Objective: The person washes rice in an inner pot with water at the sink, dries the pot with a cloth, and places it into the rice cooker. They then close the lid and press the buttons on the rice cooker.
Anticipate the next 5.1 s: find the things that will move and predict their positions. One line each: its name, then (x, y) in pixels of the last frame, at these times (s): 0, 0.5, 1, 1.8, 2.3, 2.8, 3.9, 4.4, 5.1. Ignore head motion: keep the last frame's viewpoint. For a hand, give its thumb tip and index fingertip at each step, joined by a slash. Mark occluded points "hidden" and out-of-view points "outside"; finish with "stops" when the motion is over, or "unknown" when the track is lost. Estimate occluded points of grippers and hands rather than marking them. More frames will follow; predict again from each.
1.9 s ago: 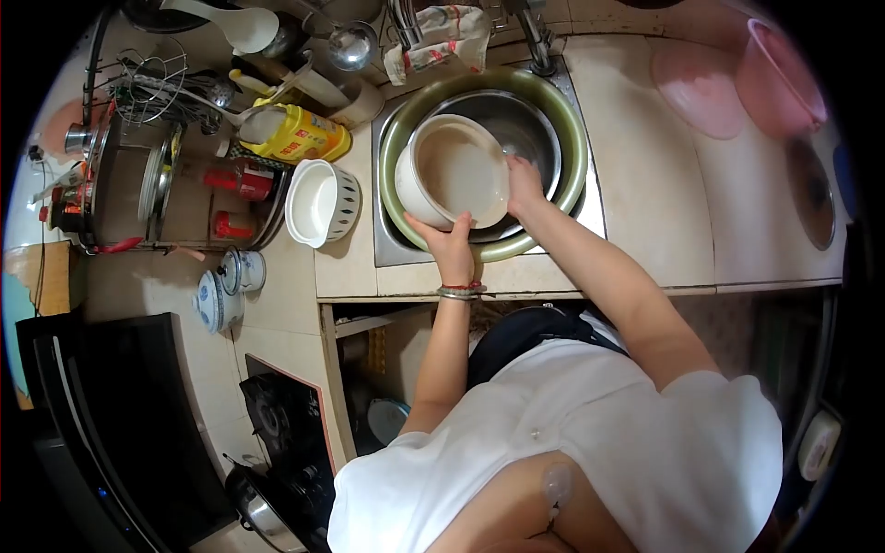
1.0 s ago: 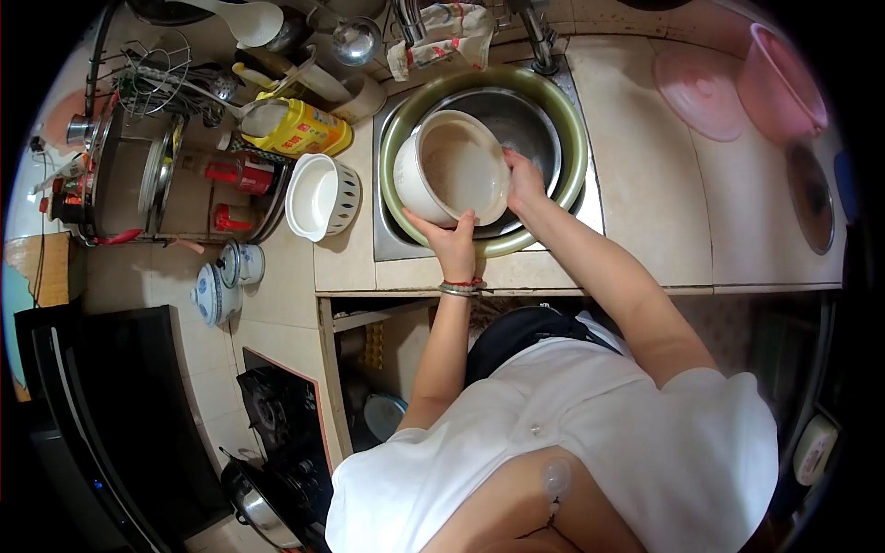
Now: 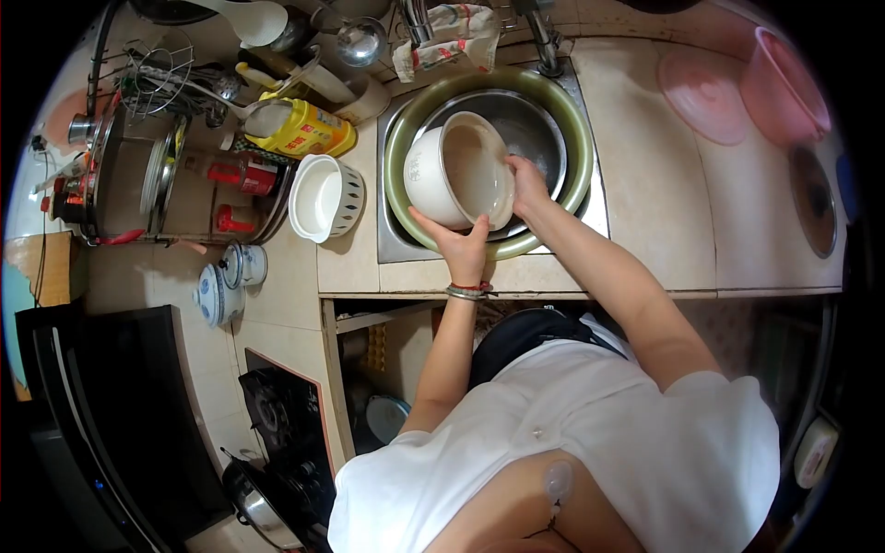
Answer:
cream ceramic inner pot: (460, 171) (459, 172) (460, 174) (458, 173) (458, 174) (459, 175) (448, 176) (475, 154) (462, 150)
left hand: (485, 218)/(414, 205) (486, 218)/(415, 207) (488, 218)/(414, 205) (491, 219)/(416, 206) (491, 219)/(414, 206) (492, 220)/(416, 207) (476, 220)/(405, 216) (456, 196)/(469, 178) (456, 191)/(443, 176)
right hand: (505, 159)/(499, 156) (502, 159)/(496, 155) (500, 160)/(495, 155) (499, 162)/(494, 156) (498, 161)/(493, 154) (498, 171)/(491, 168) (496, 162)/(490, 157) (551, 20)/(550, 22) (564, 20)/(558, 26)

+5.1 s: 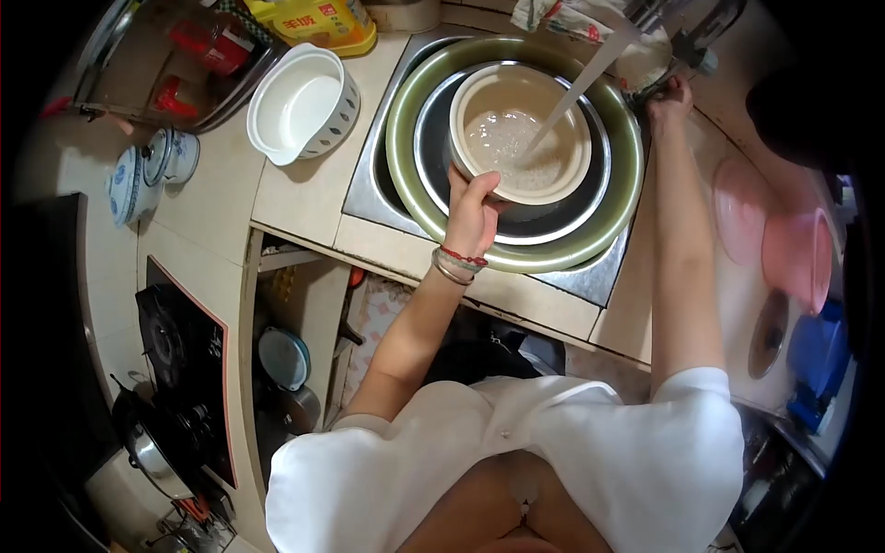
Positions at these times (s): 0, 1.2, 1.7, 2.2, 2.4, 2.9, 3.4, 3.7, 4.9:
cream ceramic inner pot: (520, 134) (530, 137) (548, 180) (555, 180) (553, 185) (555, 182) (548, 186) (552, 181) (555, 182)
left hand: (493, 178)/(475, 146) (496, 182)/(485, 150) (498, 222)/(504, 184) (505, 218)/(497, 182) (511, 226)/(497, 178) (511, 215)/(502, 180) (511, 220)/(496, 179) (512, 215)/(498, 178) (509, 214)/(504, 180)
right hand: (677, 74)/(668, 74) (659, 63)/(649, 65) (551, 170)/(561, 159) (467, 211)/(466, 210) (492, 172)/(500, 169) (513, 204)/(513, 198) (517, 160)/(531, 155) (515, 220)/(521, 209) (509, 172)/(507, 164)

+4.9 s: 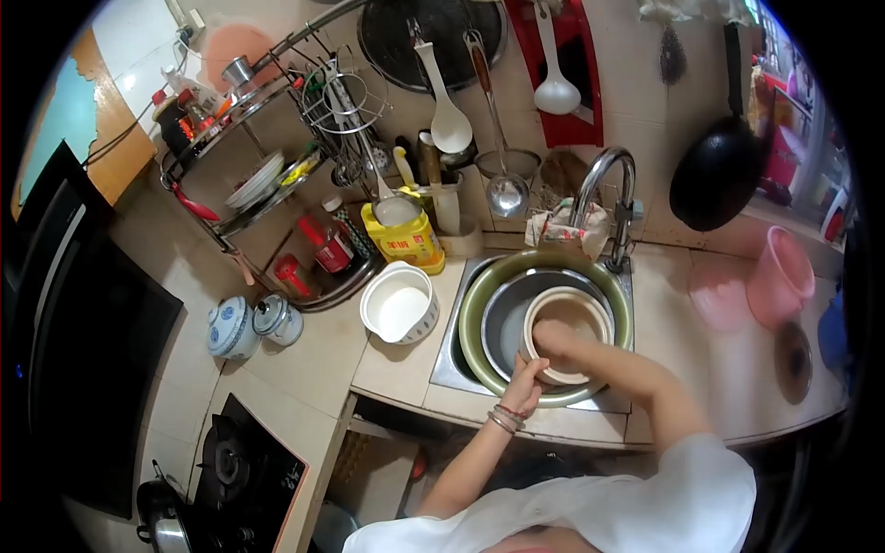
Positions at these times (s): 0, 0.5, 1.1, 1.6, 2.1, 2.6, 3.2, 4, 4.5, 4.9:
right hand: (541, 341)/(539, 338) (535, 365)/(534, 356) (558, 360)/(559, 358) (558, 340)/(561, 330) (558, 342)/(564, 343) (530, 332)/(530, 333) (538, 337)/(541, 325) (544, 364)/(543, 345) (543, 354)/(540, 329) (553, 331)/(554, 319)

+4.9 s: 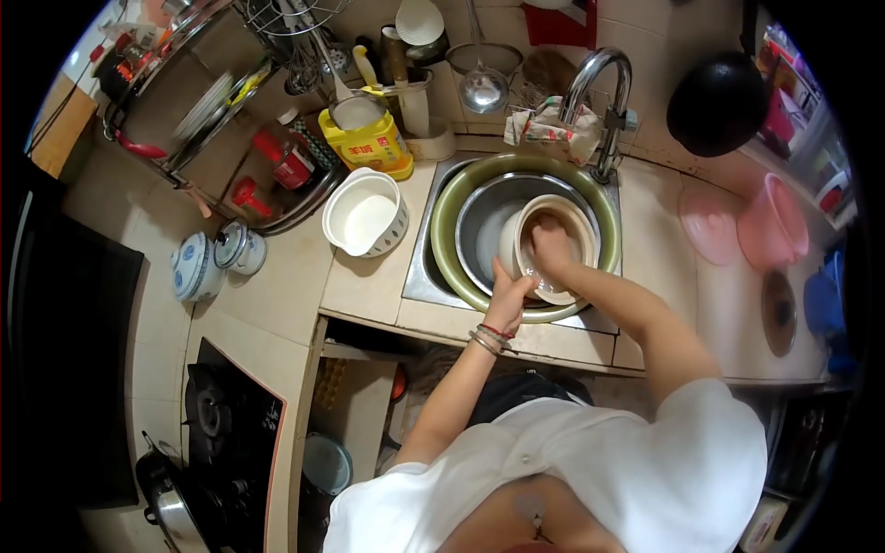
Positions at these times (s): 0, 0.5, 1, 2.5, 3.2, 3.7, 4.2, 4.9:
cream ceramic inner pot: (550, 247) (549, 249) (539, 250) (505, 228) stops
left hand: (532, 279)/(517, 251) (530, 281)/(515, 252) (536, 276)/(493, 261) (500, 262)/(463, 239) (516, 267)/(454, 249) (527, 267)/(463, 242) (536, 270)/(468, 242) (538, 272)/(471, 241)
right hand: (534, 241)/(536, 227) (527, 235)/(531, 231) (538, 247)/(542, 232) (552, 225)/(542, 223) (541, 228)/(534, 226) stops

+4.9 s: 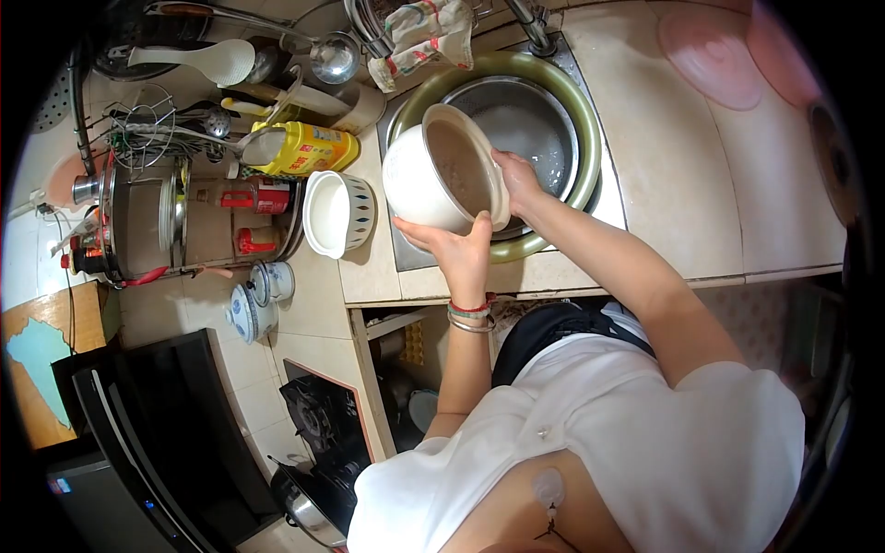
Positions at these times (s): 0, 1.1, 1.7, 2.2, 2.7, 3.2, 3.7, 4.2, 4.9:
cream ceramic inner pot: (447, 171) (447, 168) (448, 168) (448, 167) (459, 173) (420, 150) (432, 150) (450, 162) (463, 199)
chrome faucet handle: (553, 22) (553, 22) (553, 22) (553, 22) (541, 28) (548, 21) (544, 20) (544, 17) (513, 24)
right hand: (493, 149)/(484, 154) (495, 148)/(484, 154) (494, 149)/(484, 155) (497, 151)/(486, 154) (535, 28)/(542, 30) outside outside/(539, 3) outside/(532, 7) (511, 125)/(518, 121)

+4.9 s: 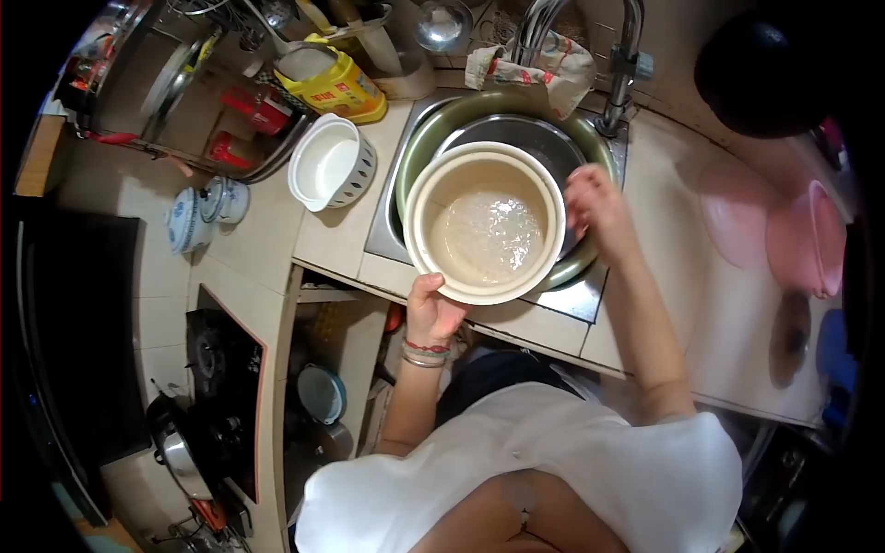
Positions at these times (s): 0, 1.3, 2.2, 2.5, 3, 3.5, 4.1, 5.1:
cream ceramic inner pot: (485, 223) (478, 237) (488, 237) (536, 290) (573, 477) outside outside outside
left hand: (441, 277)/(458, 239) (432, 249)/(494, 245) (445, 245)/(500, 255) (457, 292)/(486, 219) (538, 454)/(565, 428) outside/(542, 546) outside outside
right hand: (572, 189)/(574, 186) (501, 220)/(515, 234) (520, 227)/(528, 242) (569, 343)/(597, 327) (539, 501)/(549, 486) outside outside outside

